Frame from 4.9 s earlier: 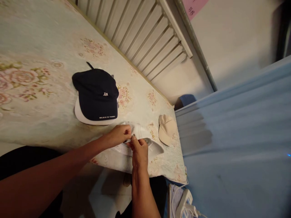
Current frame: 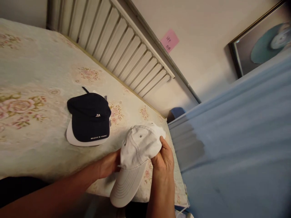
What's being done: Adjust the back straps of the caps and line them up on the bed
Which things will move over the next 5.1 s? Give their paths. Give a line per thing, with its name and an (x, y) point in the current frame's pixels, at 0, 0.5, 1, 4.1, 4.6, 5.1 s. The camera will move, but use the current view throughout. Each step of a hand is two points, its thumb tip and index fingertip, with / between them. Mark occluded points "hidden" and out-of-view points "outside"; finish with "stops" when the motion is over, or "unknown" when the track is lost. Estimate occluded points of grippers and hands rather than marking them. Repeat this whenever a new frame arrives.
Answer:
white cap with dark logo: (136, 159) (132, 161) (132, 161) (173, 217) (157, 209) (154, 203)
left hand: (128, 153)/(132, 158) (129, 152)/(133, 158) (126, 142)/(135, 153) (166, 174)/(180, 189) (157, 174)/(170, 186) (151, 174)/(161, 181)
right hand: (159, 135)/(155, 128) (161, 139)/(156, 132) (151, 148)/(147, 142) unknown

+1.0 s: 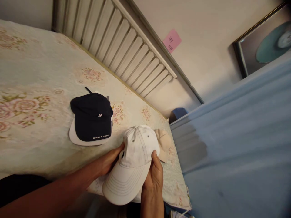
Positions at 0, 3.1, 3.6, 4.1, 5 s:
white cap with dark logo: (134, 161) outside (159, 211) (155, 205) (148, 206)
left hand: (128, 142)/(137, 153) (168, 176)/(182, 192) (158, 175)/(172, 187) (153, 175)/(163, 183) (143, 182)/(150, 181)

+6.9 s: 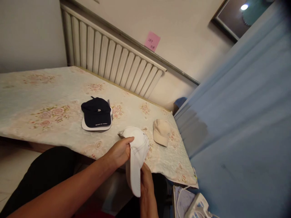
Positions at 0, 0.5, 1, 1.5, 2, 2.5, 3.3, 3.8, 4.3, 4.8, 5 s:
white cap with dark logo: (137, 153) (132, 134) (130, 131) (132, 132) (132, 132) (133, 135) (134, 139) (135, 151) (135, 153) (132, 160) (131, 159)
left hand: (136, 138)/(141, 136) (136, 135)/(138, 132) (134, 131)/(135, 124) (137, 133)/(138, 126) (136, 132)/(138, 126) (136, 132)/(139, 124) (139, 136)/(141, 130) (120, 134)/(128, 132) (126, 136)/(133, 133) (125, 161)/(125, 158) (116, 158)/(112, 155)
right hand: (141, 158)/(137, 157) (136, 165)/(141, 150) (137, 159)/(142, 146) (135, 148)/(142, 137) (140, 146)/(144, 135) (142, 147)/(146, 136) (143, 146)/(146, 135) (151, 151)/(153, 137) (151, 149)/(151, 137) (148, 150)/(147, 137) (148, 148)/(146, 137)

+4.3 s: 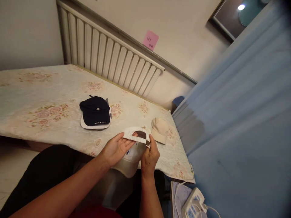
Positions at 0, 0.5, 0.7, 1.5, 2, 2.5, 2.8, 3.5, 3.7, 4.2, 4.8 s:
white cap with dark logo: (134, 150) (132, 156) (130, 156) (130, 147) (119, 159) (127, 154) (126, 151) (130, 165) (130, 168) (129, 168) (131, 165)
left hand: (125, 134)/(131, 131) (125, 158)/(124, 155) (116, 156)/(111, 153) (125, 144)/(127, 141) unknown
right hand: (150, 146)/(149, 135) (147, 147)/(146, 134) (146, 145)/(145, 134) (144, 143)/(150, 131) (133, 162)/(129, 160) (141, 161)/(138, 152) (141, 165)/(139, 152) (149, 155)/(147, 148) (146, 156)/(143, 149) (144, 154)/(141, 148) (154, 149)/(146, 144)

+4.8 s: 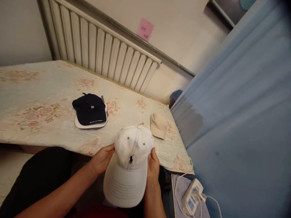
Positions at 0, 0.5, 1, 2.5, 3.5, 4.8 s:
white cap with dark logo: (130, 163) (132, 158) (131, 169) (127, 169) (132, 134) (132, 131)
left hand: (121, 145)/(130, 145) (118, 147)/(126, 142) (114, 154)/(120, 153) (113, 143)/(119, 140) (127, 120)/(130, 120) (125, 120)/(128, 118)

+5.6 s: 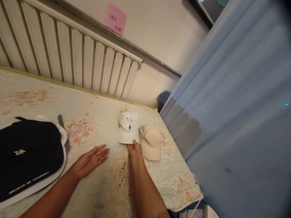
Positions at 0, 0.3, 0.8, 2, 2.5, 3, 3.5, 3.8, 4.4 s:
white cap with dark logo: (128, 128) (127, 130) (128, 134) stops
left hand: (101, 148)/(106, 145) (101, 149)/(106, 145) (101, 148)/(106, 145) (100, 148)/(106, 144) (101, 148)/(106, 145) (100, 148)/(107, 144) (99, 154)/(103, 148) (100, 162)/(100, 158) (77, 199)/(79, 193)
right hand: (133, 138)/(135, 138) (132, 143)/(135, 142) (134, 147)/(136, 148) (135, 150)/(137, 151) (135, 151)/(137, 152) (136, 151)/(136, 152) (134, 158)/(134, 158) (130, 168)/(130, 163) (124, 185)/(120, 180)

